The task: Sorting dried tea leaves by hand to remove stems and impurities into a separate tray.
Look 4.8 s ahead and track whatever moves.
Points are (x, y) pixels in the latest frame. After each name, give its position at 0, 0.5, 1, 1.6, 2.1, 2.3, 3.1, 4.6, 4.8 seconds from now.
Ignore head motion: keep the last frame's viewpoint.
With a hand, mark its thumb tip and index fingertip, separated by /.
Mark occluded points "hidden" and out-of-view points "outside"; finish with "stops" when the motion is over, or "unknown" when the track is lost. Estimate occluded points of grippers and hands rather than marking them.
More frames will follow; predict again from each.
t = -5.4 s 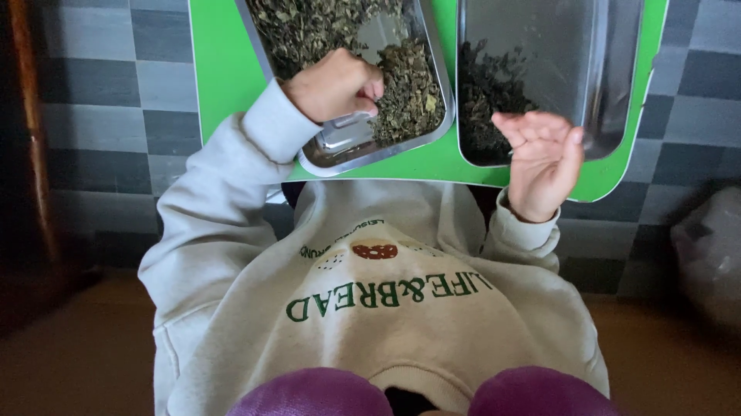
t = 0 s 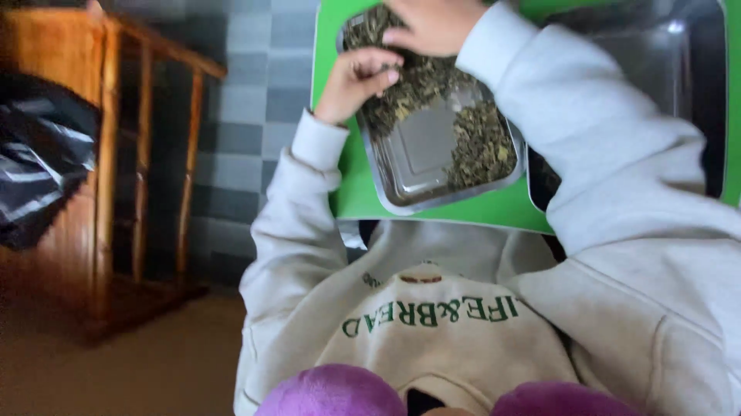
small clump of dried tea leaves: (388, 67) (379, 65) (396, 79) (414, 162) (410, 169) stops
left hand: (398, 74)/(401, 62) (385, 74)/(387, 61) (406, 90)/(402, 87) (425, 175)/(430, 159) (415, 143)/(418, 131) (422, 143)/(423, 134) (424, 145)/(422, 143) (398, 154)/(399, 146) (396, 153)/(395, 147)
right hand: (381, 42)/(381, 2) (410, 17)/(428, 32) (509, 74)/(472, 89) (476, 190)/(463, 189) (463, 176)/(457, 173) (464, 181)/(461, 176) (445, 158)/(444, 153) (416, 162)/(416, 150) (415, 160)/(416, 155)

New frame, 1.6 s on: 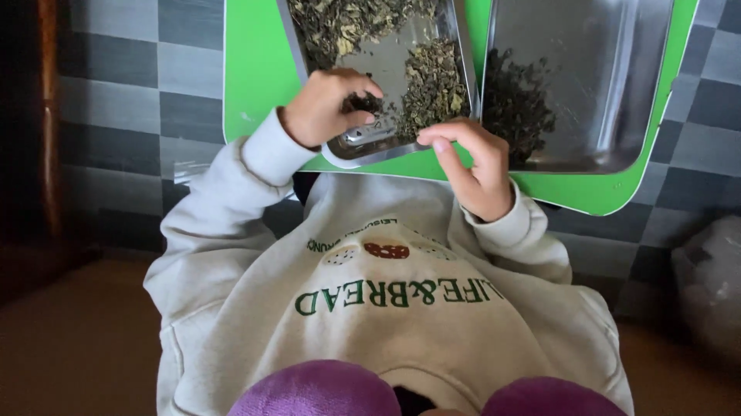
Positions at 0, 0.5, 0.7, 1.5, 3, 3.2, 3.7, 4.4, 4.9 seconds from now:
left hand: (375, 119)/(381, 100) (365, 79)/(368, 64) (371, 79)/(373, 68) (374, 82)/(372, 79) (342, 91)/(343, 81) (340, 90)/(339, 83) (338, 89)/(335, 84) (408, 104)/(410, 97) (390, 87)/(386, 80)
right hand: (441, 139)/(424, 138) (424, 122)/(417, 118) (424, 127)/(421, 121) (398, 99)/(397, 92) (364, 102)/(364, 88) (362, 100)/(364, 93) (365, 106)/(366, 101) (429, 74)/(409, 72) (437, 76)/(421, 73)

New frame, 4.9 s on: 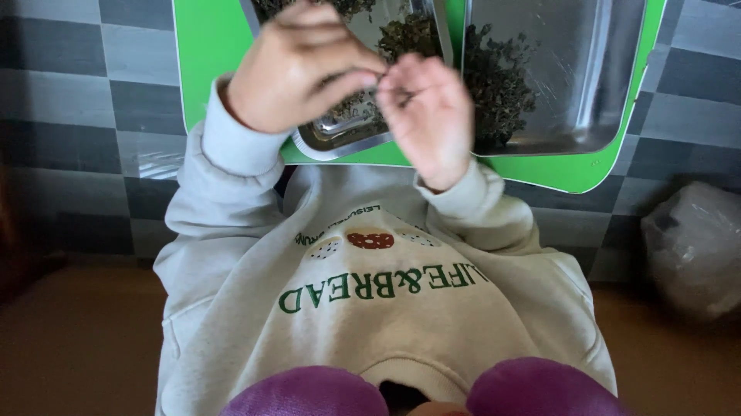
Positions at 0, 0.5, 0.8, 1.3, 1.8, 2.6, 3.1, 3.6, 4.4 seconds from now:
bunch of dark tea bits: (403, 96) (451, 90) (445, 91) (418, 99) (396, 114) (412, 103) (400, 114) hidden hidden
left hand: (383, 80)/(378, 73) (345, 71)/(353, 74) (338, 66)/(343, 69) (370, 77)/(362, 79) (383, 83)/(371, 85) (350, 69)/(342, 61) (380, 117)/(369, 100) (328, 93)/(332, 83) (314, 89)/(317, 84)
right hand: (433, 65)/(415, 61) (487, 68)/(470, 64) (480, 68)/(465, 72) (449, 76)/(431, 71) (428, 83)/(398, 76) (445, 78)/(410, 61) (433, 83)/(397, 68) (587, 102)/(566, 44) (412, 94)/(407, 82)

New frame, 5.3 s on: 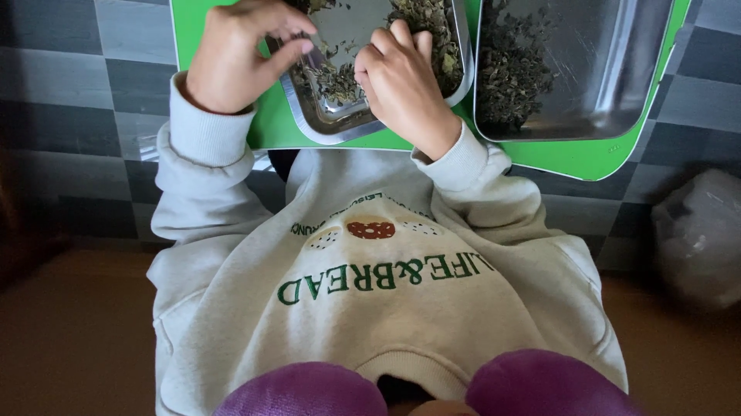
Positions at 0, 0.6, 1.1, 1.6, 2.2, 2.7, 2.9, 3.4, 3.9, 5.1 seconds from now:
dark tea fragment: hidden hidden hidden hidden hidden hidden hidden hidden (476, 95) (556, 92)
left hand: (314, 45)/(312, 33) (351, 69)/(351, 58) (424, 99)/(419, 96) (347, 76)/(349, 69) (333, 83)/(347, 70) (332, 75)/(338, 63) (318, 67)/(332, 52) (326, 60)/(331, 56) (339, 47)/(333, 46) (367, 71)/(366, 63)
right hand: (367, 68)/(371, 81) (415, 50)/(412, 43) (422, 62)/(417, 70) (630, 81)/(621, 65) (484, 68)/(478, 62) (358, 87)/(362, 86) (357, 83)/(364, 86) (460, 83)/(466, 72) (499, 50)/(457, 30) (595, 71)/(574, 31)

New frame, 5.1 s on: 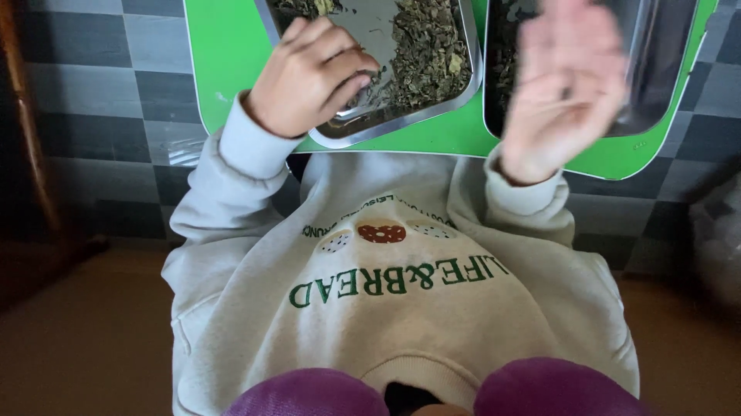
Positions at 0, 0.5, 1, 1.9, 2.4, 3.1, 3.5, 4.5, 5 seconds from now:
left hand: (372, 76)/(371, 68) (369, 85)/(379, 75) (375, 84)/(378, 80) (357, 86)/(362, 73) (362, 64)/(367, 55) (361, 58)/(372, 58) (363, 54)/(362, 68) (334, 64)/(340, 56) (320, 47)/(334, 45)
right hand: (607, 69)/(583, 29) (563, 55)/(557, 7) (559, 56)/(541, 25) (536, 69)/(515, 51) (537, 70)/(516, 57) (535, 73)/(518, 63) (476, 90)/(448, 63) (559, 78)/(582, 4) (351, 91)/(362, 90)

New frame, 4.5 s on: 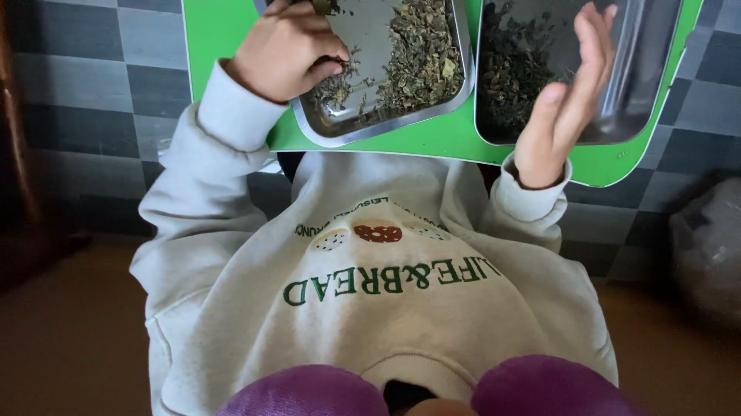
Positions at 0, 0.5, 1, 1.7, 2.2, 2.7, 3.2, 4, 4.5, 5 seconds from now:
left hand: (337, 67)/(343, 59) (324, 49)/(338, 47) (330, 54)/(340, 53) (341, 60)/(347, 60) (342, 59)/(348, 59) (329, 51)/(330, 54) (330, 28)/(330, 28) (493, 64)/(486, 52) (368, 82)/(354, 65) (357, 73)/(349, 76)
right hand: (559, 87)/(582, 19) (354, 93)/(365, 93) (361, 92)/(364, 91) (366, 87)/(371, 73) (382, 81)/(382, 67) (369, 78)/(374, 88) (635, 117)/(642, 117) (589, 82)/(561, 91) (549, 89)/(534, 85) (525, 99)/(515, 95)

